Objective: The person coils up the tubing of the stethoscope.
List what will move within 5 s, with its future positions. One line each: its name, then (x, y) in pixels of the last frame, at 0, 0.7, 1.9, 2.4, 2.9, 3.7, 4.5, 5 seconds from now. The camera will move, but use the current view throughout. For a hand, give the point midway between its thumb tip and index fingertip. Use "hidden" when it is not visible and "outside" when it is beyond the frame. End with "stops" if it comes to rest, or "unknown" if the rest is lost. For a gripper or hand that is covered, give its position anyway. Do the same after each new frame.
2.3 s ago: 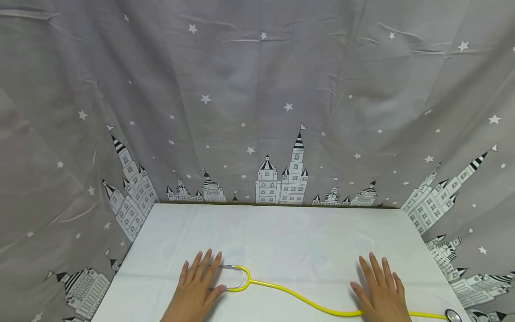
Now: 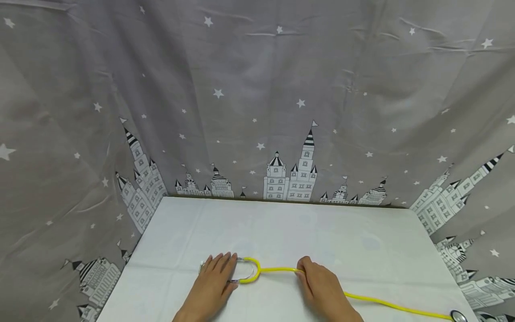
yellow stethoscope: (295, 270) (301, 267) (307, 264) (306, 265) (299, 263) (303, 254) (307, 249) (294, 255)
left hand: (227, 269) (226, 278) (236, 283) (234, 287) (238, 289) (230, 284) (229, 277) (243, 284)
right hand: (288, 271) (299, 268) (307, 265) (303, 265) (293, 262) (301, 256) (307, 251) (287, 253)

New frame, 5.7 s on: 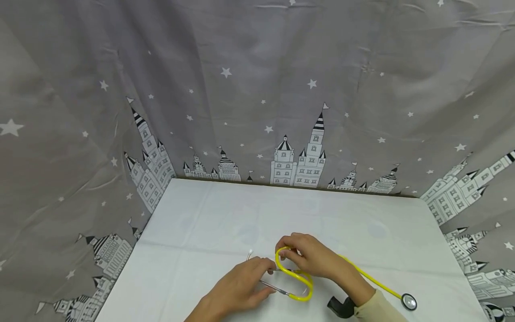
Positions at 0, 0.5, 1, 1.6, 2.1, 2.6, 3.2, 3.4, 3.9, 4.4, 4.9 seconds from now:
yellow stethoscope: (298, 275) (300, 279) (299, 280) (294, 262) (286, 263) (290, 261) (296, 277) (297, 278) (299, 283) (296, 286) (293, 271)
left hand: (265, 279) (273, 284) (271, 285) (262, 258) (263, 254) (268, 260) (275, 274) (275, 274) (281, 278) (279, 284) (273, 267)
right hand: (269, 254) (272, 259) (297, 245) (290, 278) (273, 297) (277, 280) (284, 256) (286, 258) (285, 261) (301, 248) (305, 261)

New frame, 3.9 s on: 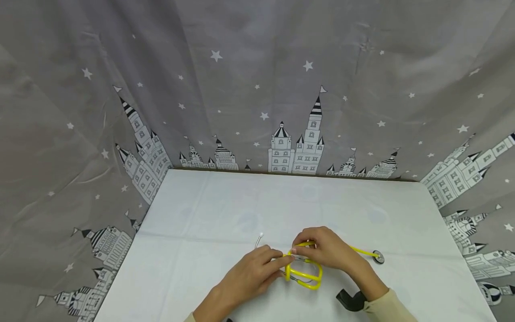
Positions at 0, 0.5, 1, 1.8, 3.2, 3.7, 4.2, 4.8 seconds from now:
yellow stethoscope: (297, 271) (294, 274) (291, 259) (282, 246) (296, 269) (294, 273) (285, 252) (282, 248)
left hand: (279, 267) (277, 272) (271, 256) (263, 239) (282, 266) (278, 270) (270, 249) (267, 244)
right hand: (283, 250) (299, 236) (303, 249) (279, 279) (291, 247) (292, 247) (290, 264) (279, 281)

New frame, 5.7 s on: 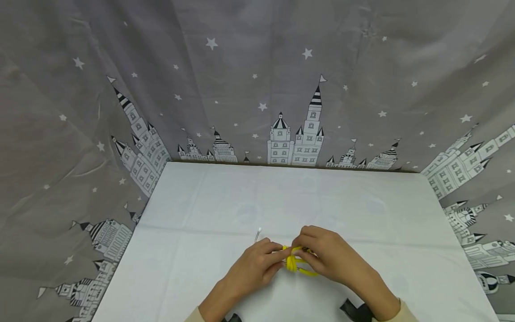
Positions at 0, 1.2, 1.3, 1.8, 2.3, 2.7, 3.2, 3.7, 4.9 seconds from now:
yellow stethoscope: (291, 262) (297, 254) (301, 258) (301, 265) (297, 260) (294, 257) (295, 246) (295, 248) (298, 243)
left hand: (279, 255) (285, 247) (287, 253) (290, 263) (285, 257) (283, 253) (282, 242) (282, 243) (284, 239)
right hand: (285, 252) (293, 248) (294, 244) (298, 242) (301, 248) (294, 257) (291, 256) (291, 262) (293, 252)

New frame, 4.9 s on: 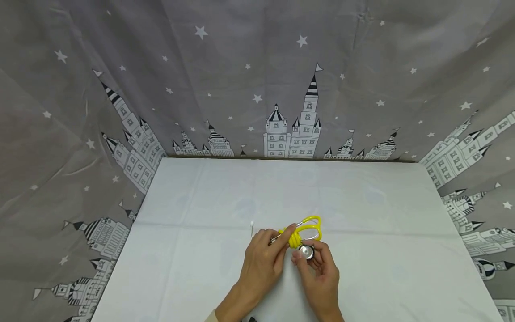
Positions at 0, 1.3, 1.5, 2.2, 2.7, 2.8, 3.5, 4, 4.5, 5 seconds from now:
yellow stethoscope: (295, 238) (288, 241) (289, 241) (294, 254) (281, 253) (281, 249) (278, 239) (296, 269) (302, 277) (309, 288)
left hand: (281, 234) (274, 236) (276, 237) (279, 253) (267, 250) (266, 247) (263, 237) (283, 266) (286, 275) (294, 283)
right hand: (291, 246) (288, 253) (295, 255) (313, 239) (305, 261) (301, 264) (309, 258) (315, 246) (334, 223) (314, 225)

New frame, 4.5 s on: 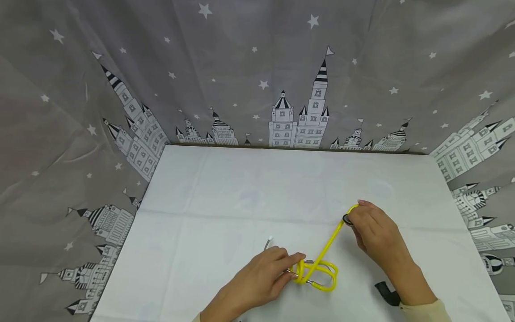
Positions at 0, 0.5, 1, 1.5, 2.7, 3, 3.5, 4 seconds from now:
yellow stethoscope: (307, 269) (313, 280) (300, 264) (266, 217) (311, 268) (307, 266) (308, 271) (289, 243)
left hand: (290, 267) (298, 275) (287, 256) (253, 213) (296, 261) (295, 261) (298, 269) (276, 240)
right hand: (340, 217) (319, 218) (303, 240) (280, 274) (310, 214) (312, 215) (307, 219) (306, 240)

